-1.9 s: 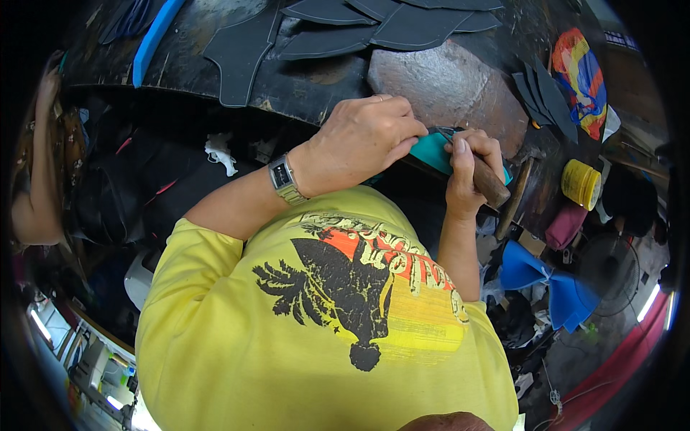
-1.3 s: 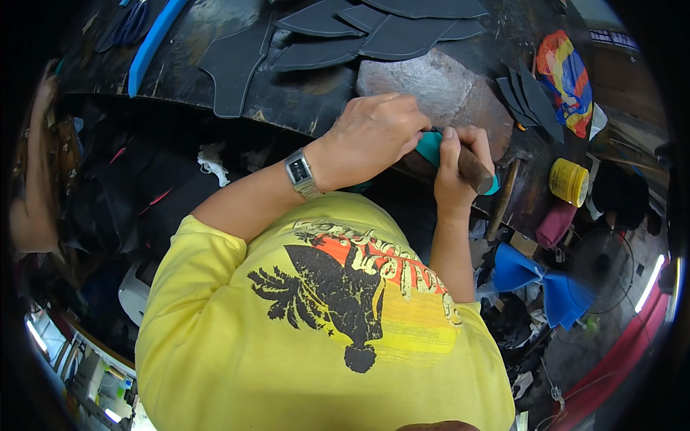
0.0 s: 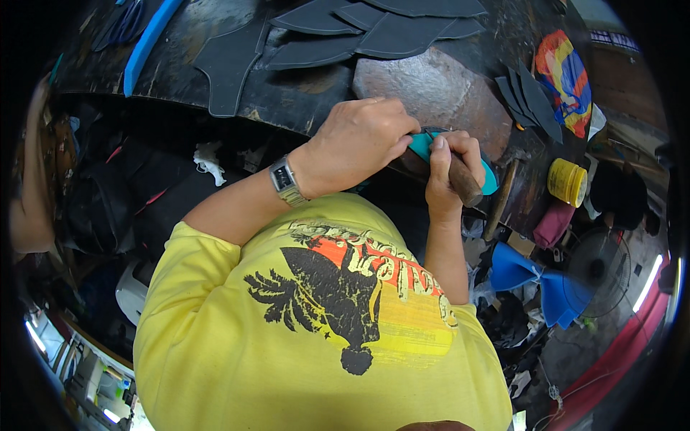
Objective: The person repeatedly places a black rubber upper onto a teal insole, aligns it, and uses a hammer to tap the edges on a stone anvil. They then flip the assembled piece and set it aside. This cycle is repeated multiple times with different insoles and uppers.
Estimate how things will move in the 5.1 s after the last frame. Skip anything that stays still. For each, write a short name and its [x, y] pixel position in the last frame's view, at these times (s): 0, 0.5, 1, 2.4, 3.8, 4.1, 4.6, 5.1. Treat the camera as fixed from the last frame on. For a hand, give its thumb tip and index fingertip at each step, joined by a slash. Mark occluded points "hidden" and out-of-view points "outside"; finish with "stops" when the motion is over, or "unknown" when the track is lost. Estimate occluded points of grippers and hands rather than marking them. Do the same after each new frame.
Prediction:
wooden-handled awl: [461, 178] [462, 177] [460, 177] [459, 175] [528, 209] [507, 207] [492, 215] [487, 238]
claw hammer: [503, 192] [503, 192] [503, 192] [503, 192] [503, 192] [513, 178] [487, 157] [497, 170]
teal and black leaf-shaped shoe piece: [427, 148] [425, 147] [424, 146] [447, 155] [456, 163] [455, 159] stops
left hand: [405, 141]/[411, 131] [403, 142]/[410, 134] [402, 141]/[406, 131] [392, 143]/[394, 134] [398, 169]/[422, 150] [394, 187]/[429, 158] stops
right hand: [435, 137]/[441, 145] [433, 139]/[438, 145] [430, 138]/[436, 146] [425, 137]/[432, 146] [520, 174]/[529, 164] [502, 190]/[517, 191] [472, 187]/[493, 164] [463, 194]/[487, 167]

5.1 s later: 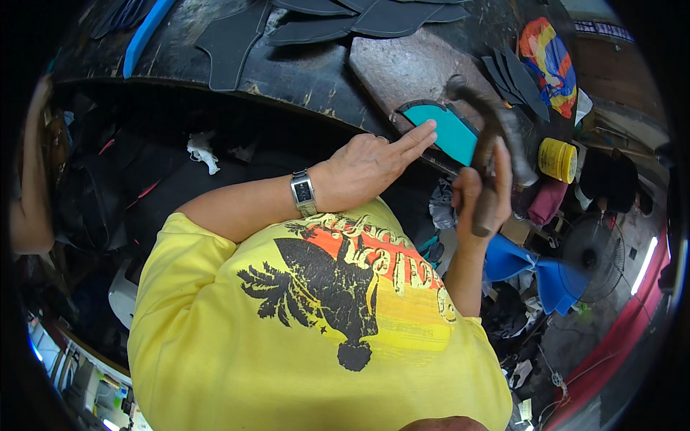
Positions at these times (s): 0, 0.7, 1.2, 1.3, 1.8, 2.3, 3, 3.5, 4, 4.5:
wooden-handled awl: [485, 209] [479, 202] [532, 235] [536, 249] [487, 230] [446, 209] [444, 225] [476, 230] [475, 240] [493, 247]
claw hammer: [489, 140] [488, 142] [560, 184] [569, 202] [506, 160] [448, 143] [425, 153] [480, 149] [498, 161] [526, 171]
teal and black leaf-shaped shoe piece: [445, 131] [448, 132] [481, 150] [487, 115] [460, 92] stops
left hand: [392, 164]/[424, 133] [403, 164]/[428, 135] [444, 144]/[462, 122] [447, 116]/[459, 94] [432, 84]/[430, 71] stops
right hand: [457, 167]/[479, 140] [464, 165]/[483, 141] [530, 197]/[557, 186] [535, 208]/[564, 197] [463, 184]/[497, 160] [431, 181]/[450, 154] [419, 194]/[435, 165] [447, 192]/[469, 167] [451, 189]/[474, 167] [469, 189]/[503, 166]

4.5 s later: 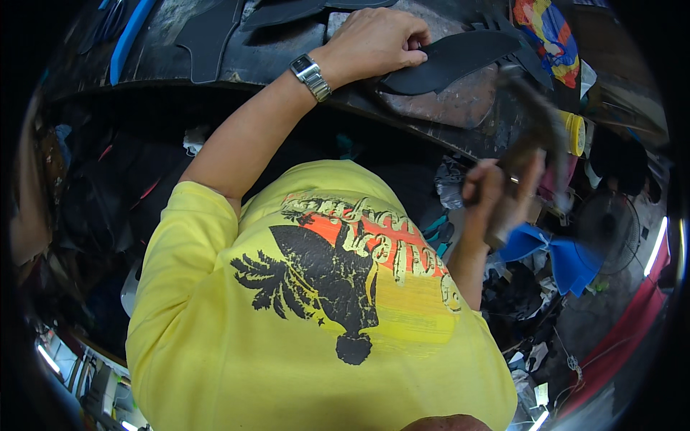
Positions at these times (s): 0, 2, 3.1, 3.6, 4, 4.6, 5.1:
wooden-handled awl: [501, 224] [474, 102] [478, 102] [478, 101] [491, 116] [463, 101] [491, 125]
claw hammer: [530, 140] [512, 146] stops
teal and black leaf-shaped shoe piece: [452, 59] outside stops
red and black T-shaped shoe piece: [208, 36] [208, 36] [215, 28] [206, 27] [382, 37] [459, 73] [492, 83]
left hand: [422, 55]/[418, 42] [396, 9]/outside [241, 73]/[218, 26] [199, 61]/[199, 46] [313, 17]/[323, 4] [420, 77]/[429, 63] [461, 134]/[469, 117]
right hand: [472, 163]/[506, 136] [462, 76]/[471, 64] [465, 76]/[474, 63] [464, 76]/[473, 64] [474, 78]/[477, 66] [450, 72]/[471, 68] [467, 100]/[471, 97]

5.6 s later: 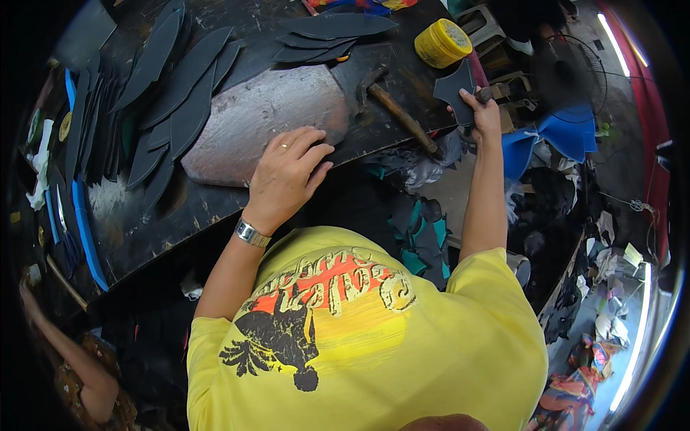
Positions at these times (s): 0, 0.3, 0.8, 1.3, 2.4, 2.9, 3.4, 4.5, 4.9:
wooden-handled awl: [482, 96] [459, 93] [461, 90] [475, 89] [521, 106] [473, 111] [469, 89] [312, 113] [316, 118]
rolled maroon cloth: [478, 71] [478, 71] [478, 71] [479, 72] [503, 79] [469, 89] [464, 78] [463, 84] [463, 84]
left hand: [325, 164]/[326, 147] [321, 164]/[324, 149] [318, 164]/[323, 148] [317, 162]/[322, 147] [318, 161]/[322, 147] [320, 161]/[323, 148] [326, 163]/[329, 149] [184, 108]/[167, 95] [178, 97]/[174, 88]
right hand: [458, 91]/[461, 91] [453, 96]/[462, 83] [455, 92]/[456, 88] [474, 91]/[483, 87] [516, 105]/[521, 101] [476, 100]/[479, 108] [471, 84]/[474, 86] [277, 115]/[280, 103] [284, 119]/[290, 107]

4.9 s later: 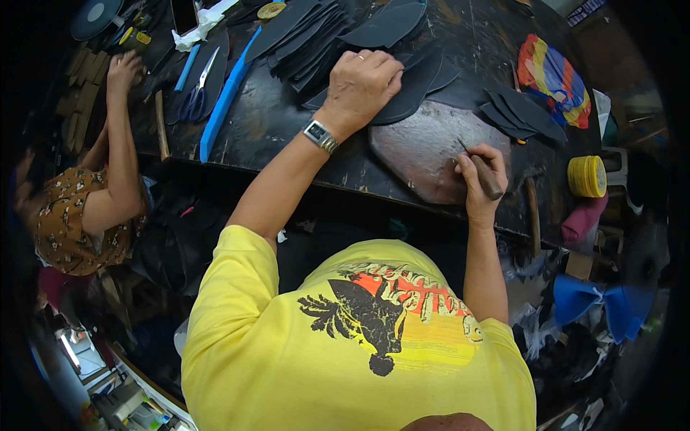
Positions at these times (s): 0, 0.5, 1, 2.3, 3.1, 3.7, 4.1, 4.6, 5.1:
wooden-handled awl: [484, 175] [512, 181] [501, 183] [490, 188] [487, 191] [489, 192] [490, 193] [484, 194] [482, 196]
teal and black leaf-shaped shoe piece: [415, 62] [459, 178] stops
left hand: [398, 76]/[399, 66] [448, 165]/[445, 157] [441, 172]/[446, 164] [435, 180]/[440, 172] [435, 180]/[439, 170] [434, 182]/[438, 173] [431, 186]/[435, 174] [427, 190]/[431, 178] [426, 193]/[431, 181]
right hand: [462, 157]/[471, 152] [482, 160]/[487, 159] [472, 161]/[477, 168] [464, 168]/[469, 175] [459, 171]/[464, 175] [458, 172]/[463, 176] [458, 172]/[462, 176] [454, 175]/[459, 177] [451, 179]/[457, 180]

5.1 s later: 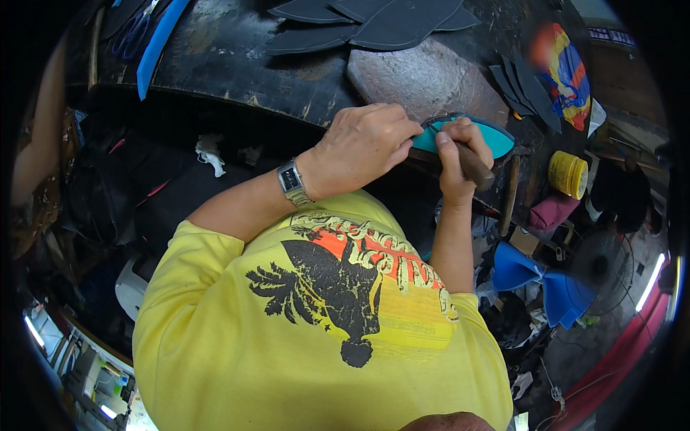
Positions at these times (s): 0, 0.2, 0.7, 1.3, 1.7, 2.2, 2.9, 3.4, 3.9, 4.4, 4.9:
wooden-handled awl: [471, 164] [477, 161] [467, 161] [470, 163] [481, 162] [476, 163] [472, 164] [512, 174] [540, 213] [487, 223] [485, 187]
claw hammer: [511, 187] [511, 187] [511, 187] [511, 187] [511, 187] [511, 187] [511, 187] [529, 179] [542, 172] [482, 155] [478, 145]
left hand: [406, 144]/[416, 131] [408, 144]/[417, 132] [414, 135]/[418, 127] [409, 133]/[412, 122] [410, 138]/[412, 132] [410, 138]/[410, 131] [399, 145]/[410, 135] [397, 148]/[407, 136] [408, 182]/[433, 139] [403, 186]/[434, 133] [415, 183]/[437, 137]
right hand: [439, 134]/[446, 137] [442, 136]/[449, 138] [441, 127]/[446, 132] [439, 130]/[446, 136] [449, 132]/[453, 136] [440, 135]/[446, 137] [435, 138]/[441, 142] [489, 141]/[491, 129] [532, 184]/[537, 184] [457, 177]/[472, 157] [461, 160]/[478, 138]

